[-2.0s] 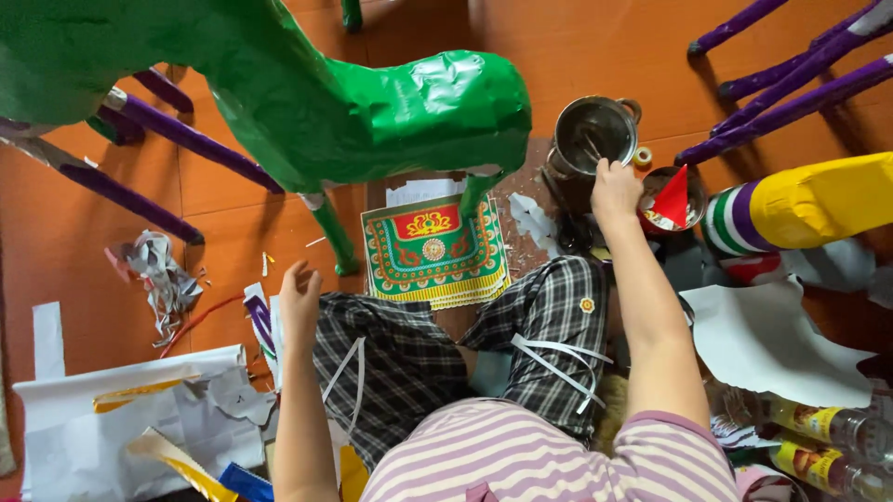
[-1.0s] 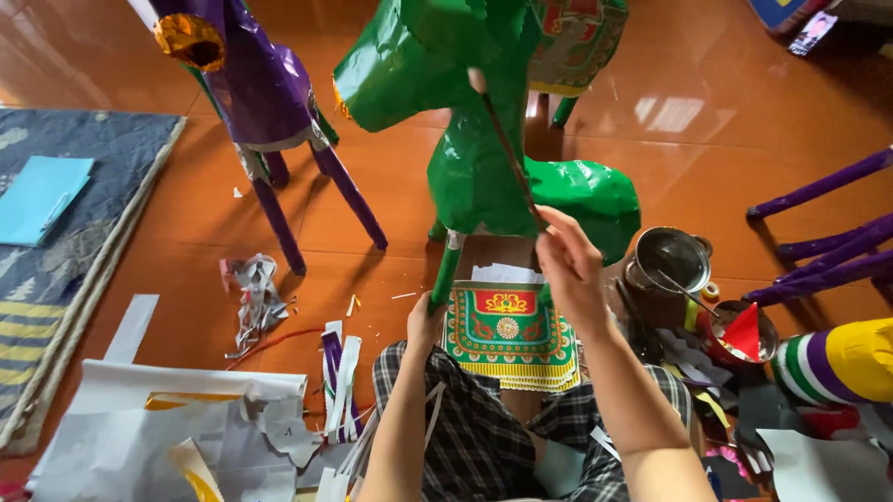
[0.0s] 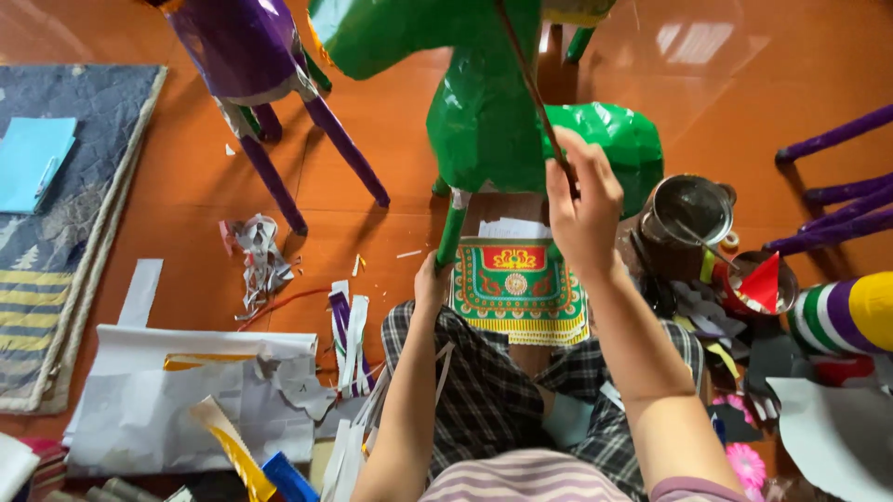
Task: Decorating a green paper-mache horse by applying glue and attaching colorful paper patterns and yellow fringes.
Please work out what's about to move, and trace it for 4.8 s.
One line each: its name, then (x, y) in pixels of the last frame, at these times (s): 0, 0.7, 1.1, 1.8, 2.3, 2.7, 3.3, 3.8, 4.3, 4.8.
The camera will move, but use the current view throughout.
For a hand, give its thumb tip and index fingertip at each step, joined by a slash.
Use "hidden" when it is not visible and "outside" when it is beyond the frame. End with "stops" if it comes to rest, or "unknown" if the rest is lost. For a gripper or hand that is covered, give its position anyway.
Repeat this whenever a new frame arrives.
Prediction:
wooden glue brush: (533, 91) (647, 219) (523, 260) (658, 216) (654, 210) (695, 236) (667, 256) (528, 270) (525, 261) (546, 289)
left hand: (454, 263)/(442, 250) (455, 266)/(446, 251) (454, 265)/(444, 249) (458, 263)/(445, 250) (456, 265)/(445, 253) (459, 268)/(445, 250) (464, 292)/(467, 288) (470, 301)/(476, 300) (469, 297)/(476, 296) (471, 296)/(476, 291)
right hand: (552, 161)/(551, 134) (621, 266)/(613, 262) (520, 262)/(519, 259) (625, 261)/(624, 252) (650, 252)/(641, 243) (715, 241)/(717, 243) (675, 291)/(669, 283) (546, 297)/(535, 283) (547, 289)/(536, 274) (566, 323)/(560, 308)

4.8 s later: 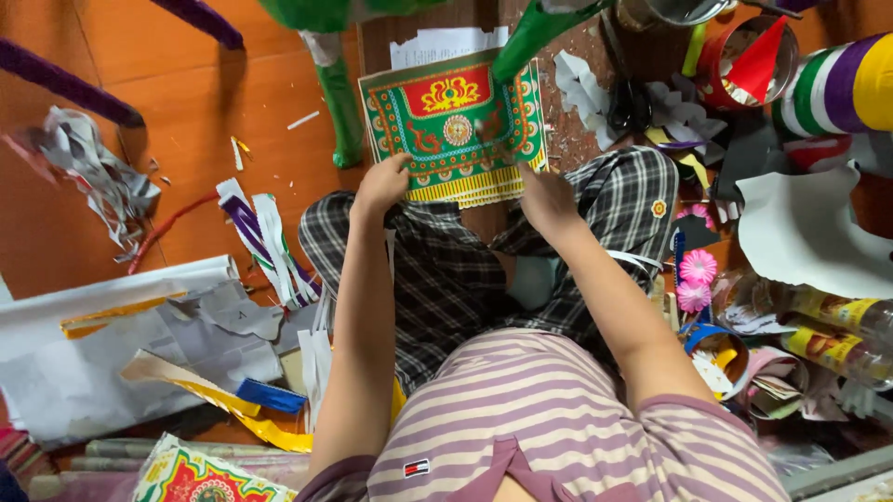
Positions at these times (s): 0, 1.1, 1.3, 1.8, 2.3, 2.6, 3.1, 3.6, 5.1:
wooden glue brush: (500, 148) (683, 17) stops
white scalloped paper cutout: (585, 96) (576, 80) (564, 102) (588, 76) (457, 142) (454, 115) (461, 120) (462, 118) (459, 140)
bunch of thin white paper strips: (635, 261) (635, 261) (635, 261) (635, 261) (635, 261) (635, 261) (635, 261) (635, 261) (530, 240)
left hand: (408, 169)/(413, 158) (406, 155)/(409, 139) (396, 155)/(399, 141) (370, 151)/(377, 144) (425, 140)/(435, 131) (440, 115)/(448, 91) (451, 115)/(456, 89) (447, 105)/(463, 89) (547, 256)/(556, 240)
right hand: (529, 190)/(519, 168) (589, 92)/(600, 84) (580, 105)/(589, 98) (585, 97)/(595, 77) (463, 145)/(462, 121) (456, 115)/(467, 104) (470, 117)/(478, 110) (465, 176)/(470, 184) (574, 439)/(556, 446)

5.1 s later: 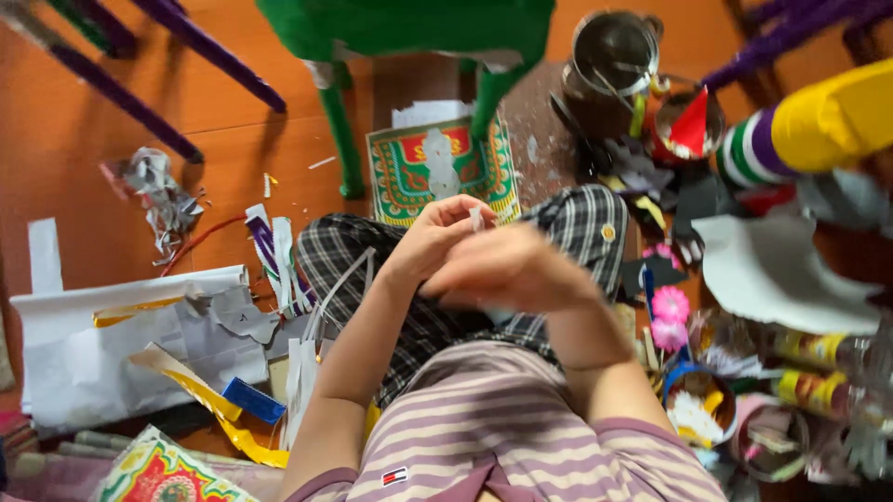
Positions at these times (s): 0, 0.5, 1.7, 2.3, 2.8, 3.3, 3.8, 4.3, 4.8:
bunch of thin white paper strips: (477, 223) (434, 232) outside outside outside outside stops
left hand: (481, 222)/(489, 212) (423, 203)/(438, 187) outside outside outside outside outside (297, 79)/(289, 69) (271, 213)/(285, 207)
right hand: (444, 278)/(429, 282) (414, 190)/(412, 180) outside outside outside (360, 19)/(337, 33) (557, 214)/(547, 209) (701, 317)/(702, 320) (739, 359)/(731, 362)

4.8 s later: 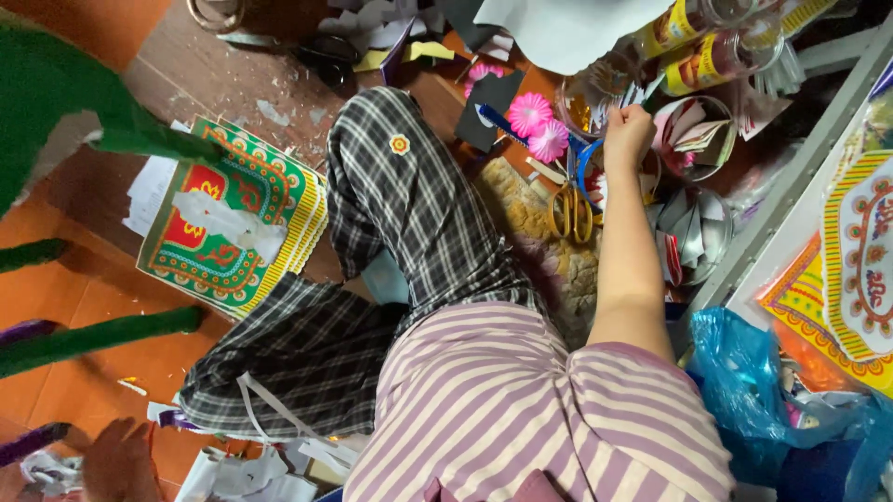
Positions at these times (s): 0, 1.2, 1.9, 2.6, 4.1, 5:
small fan-shaped paper ornament: (632, 100) (602, 50) (270, 482) (225, 304) (95, 111) outside
left hand: (149, 430)/(153, 409) (82, 465)/(61, 443) outside (229, 310)/(214, 302) (178, 329)/(154, 316) outside
right hand: (615, 111)/(612, 120) (578, 63)/(577, 75) (287, 455)/(262, 480) (239, 319)/(228, 319) (82, 81)/(68, 79) outside

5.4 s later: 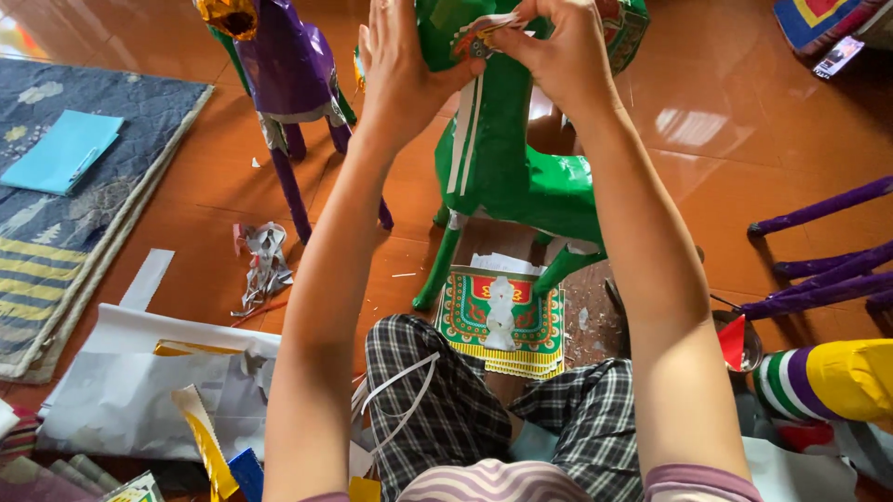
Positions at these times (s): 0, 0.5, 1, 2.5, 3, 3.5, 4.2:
yellow paper fringe strip with white backing: (204, 436) (204, 436) (204, 436) (187, 406) (354, 357) (396, 363) (397, 385)
left hand: (478, 64)/outside (469, 59)/(422, 6) unknown
right hand: (495, 31)/(517, 29) (494, 38)/(520, 35) (574, 217)/(579, 223) (507, 357)/(507, 355) (353, 376)/(351, 371) (398, 358)/(402, 362) (405, 379)/(410, 375)

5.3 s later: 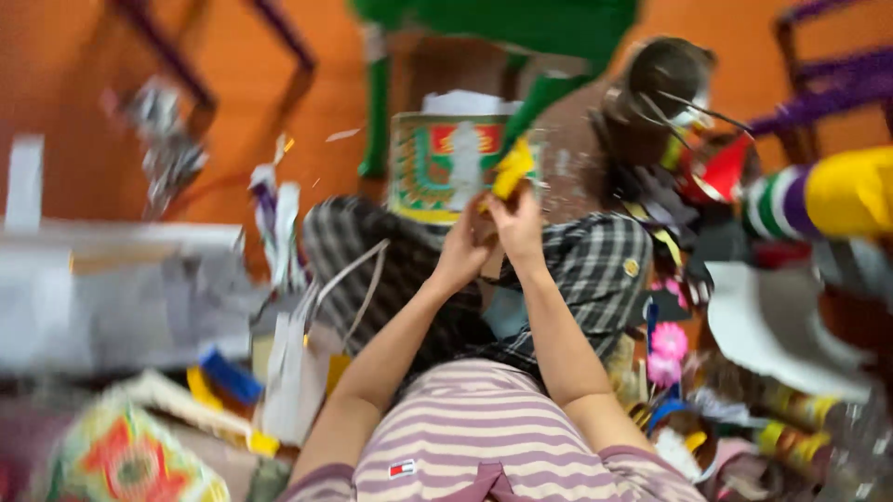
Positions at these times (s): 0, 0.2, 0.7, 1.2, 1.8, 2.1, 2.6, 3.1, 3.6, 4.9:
wooden glue brush: (664, 123) (664, 123) (661, 98) (642, 112) (506, 225) (496, 198) (509, 137) (513, 124) (499, 210) (487, 204)
yellow paper fringe strip with white backing: (502, 188) (497, 186) (464, 180) (468, 175) (470, 177) (470, 178) (474, 161) (471, 167) (468, 168) (465, 172)
left hand: (496, 235)/(489, 192) (494, 209)/(487, 180) (467, 194)/(453, 180) (479, 208)/(467, 198) (474, 221)/(466, 208) (472, 222)/(467, 211) (472, 223)/(470, 218) (469, 225)/(470, 219) (471, 223)/(469, 221) (473, 211)/(466, 215)
right hand: (487, 194)/(495, 185) (522, 184)/(530, 162) (668, 131)/(667, 114) (647, 149)/(636, 145) (526, 252)/(516, 235) (514, 230)/(507, 210) (520, 178)/(515, 155) (527, 164)/(522, 139) (514, 238)/(506, 214) (511, 240)/(501, 219)

